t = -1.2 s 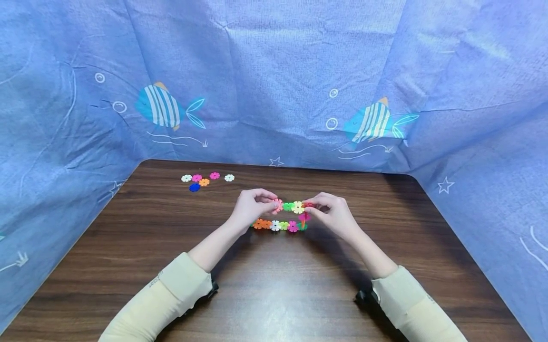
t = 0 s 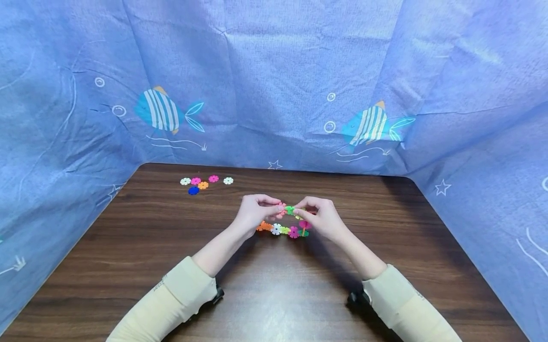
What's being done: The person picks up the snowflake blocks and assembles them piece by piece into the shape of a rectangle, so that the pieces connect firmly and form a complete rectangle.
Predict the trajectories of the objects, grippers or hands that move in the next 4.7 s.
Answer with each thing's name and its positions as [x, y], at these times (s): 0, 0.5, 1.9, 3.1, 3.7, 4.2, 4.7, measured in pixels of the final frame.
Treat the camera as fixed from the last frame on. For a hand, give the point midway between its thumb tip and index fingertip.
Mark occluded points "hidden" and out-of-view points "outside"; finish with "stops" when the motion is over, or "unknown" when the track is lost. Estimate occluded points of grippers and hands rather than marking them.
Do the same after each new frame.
left hand: [283, 206] [283, 205] [217, 183] [192, 193] [192, 198] [194, 199] [203, 193]
right hand: [294, 212] [295, 211] [304, 210] stops

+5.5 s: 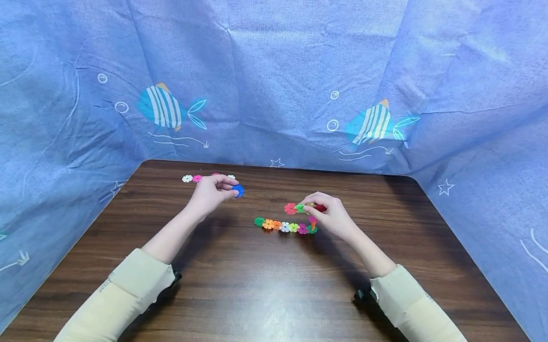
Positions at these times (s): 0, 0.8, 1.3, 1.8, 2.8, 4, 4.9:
blue snowflake block: [238, 191] [269, 200] [279, 203] [282, 203] [285, 205] stops
left hand: [237, 189] [266, 200] [277, 203] [281, 204] [283, 204] [244, 174] [231, 181]

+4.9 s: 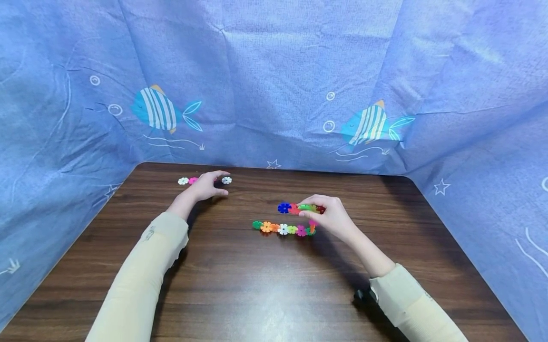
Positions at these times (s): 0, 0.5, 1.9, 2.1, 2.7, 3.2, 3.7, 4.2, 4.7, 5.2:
white snowflake block: [227, 180] [227, 182] [232, 194] [233, 195] [239, 189] [249, 191] [262, 203] [269, 209] [271, 212] [274, 213]
left hand: [227, 183] [228, 187] [231, 195] [232, 194] [239, 188] [251, 190] [262, 200] [269, 207] [272, 208] [274, 210]
right hand: [299, 212] [299, 212] [299, 212] [299, 212] [299, 212] [299, 211] [298, 213] [299, 212] [294, 214] [289, 216]

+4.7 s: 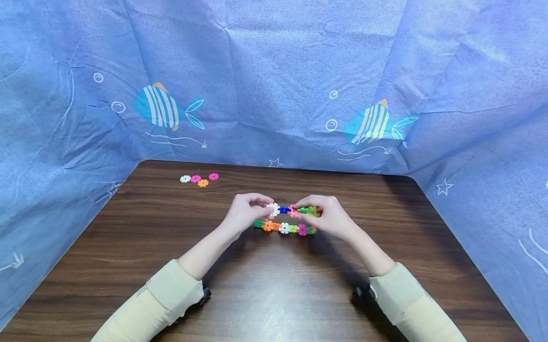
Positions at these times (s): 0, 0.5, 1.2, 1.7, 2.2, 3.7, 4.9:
multicolored snowflake block assembly: [294, 229] [296, 229] [296, 227] [302, 235] [303, 235] stops
coral red snowflake block: [294, 211] [295, 215] [296, 215] [304, 217] [308, 213] stops
blue snowflake block: [285, 210] [286, 212] [288, 210] [294, 212] [298, 209] [300, 209] [302, 206]
white snowflake block: [273, 210] [276, 211] [278, 209] [283, 212] [288, 209] [290, 209] [291, 206]
left hand: [274, 206] [276, 208] [276, 205] [255, 197] [229, 186] [207, 189] [209, 191]

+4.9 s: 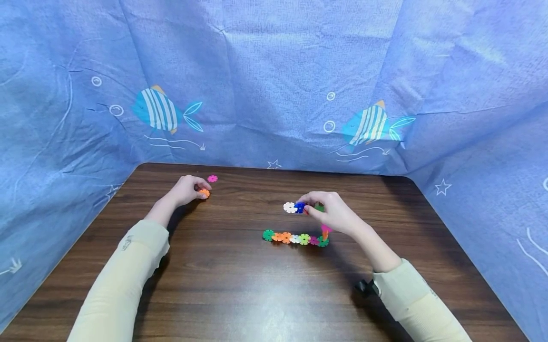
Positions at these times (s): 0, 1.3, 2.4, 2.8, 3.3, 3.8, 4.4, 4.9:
orange snowflake block: [204, 193] [240, 187] [274, 201] [277, 202] [279, 204] [279, 205] [283, 203] [287, 198]
left hand: [207, 193] [241, 185] [274, 201] [277, 203] [280, 203] [282, 206] [269, 196] [236, 181]
right hand: [302, 208] [300, 205] [294, 207] [292, 207] [291, 209] [290, 211] [295, 206] [300, 203]

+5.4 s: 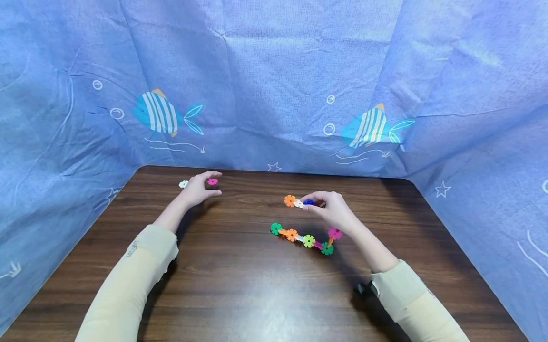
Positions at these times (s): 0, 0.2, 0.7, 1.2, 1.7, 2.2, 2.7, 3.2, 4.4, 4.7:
multicolored snowflake block assembly: [309, 241] [310, 242] [306, 246] [306, 248] [304, 255] [302, 257] [301, 256] [301, 257] [295, 260] [295, 259]
blue snowflake block: [308, 202] [310, 202] [307, 204] [308, 207] [307, 214] [309, 217] [312, 219] [311, 219] [304, 215] [303, 214]
white snowflake block: [299, 203] [299, 203] [298, 205] [299, 206] [300, 208] [303, 210] [305, 213] [304, 212] [299, 206] [298, 207]
pink snowflake block: [212, 181] [212, 181] [213, 182] [216, 191] [217, 195] [218, 195] [243, 195] [265, 203] [279, 203] [280, 203]
left hand: [219, 183] [216, 184] [216, 187] [218, 193] [218, 196] [218, 195] [242, 194] [262, 202] [275, 206] [277, 206]
right hand: [302, 205] [303, 205] [301, 206] [303, 208] [303, 212] [306, 214] [309, 216] [308, 215] [302, 211] [301, 210]

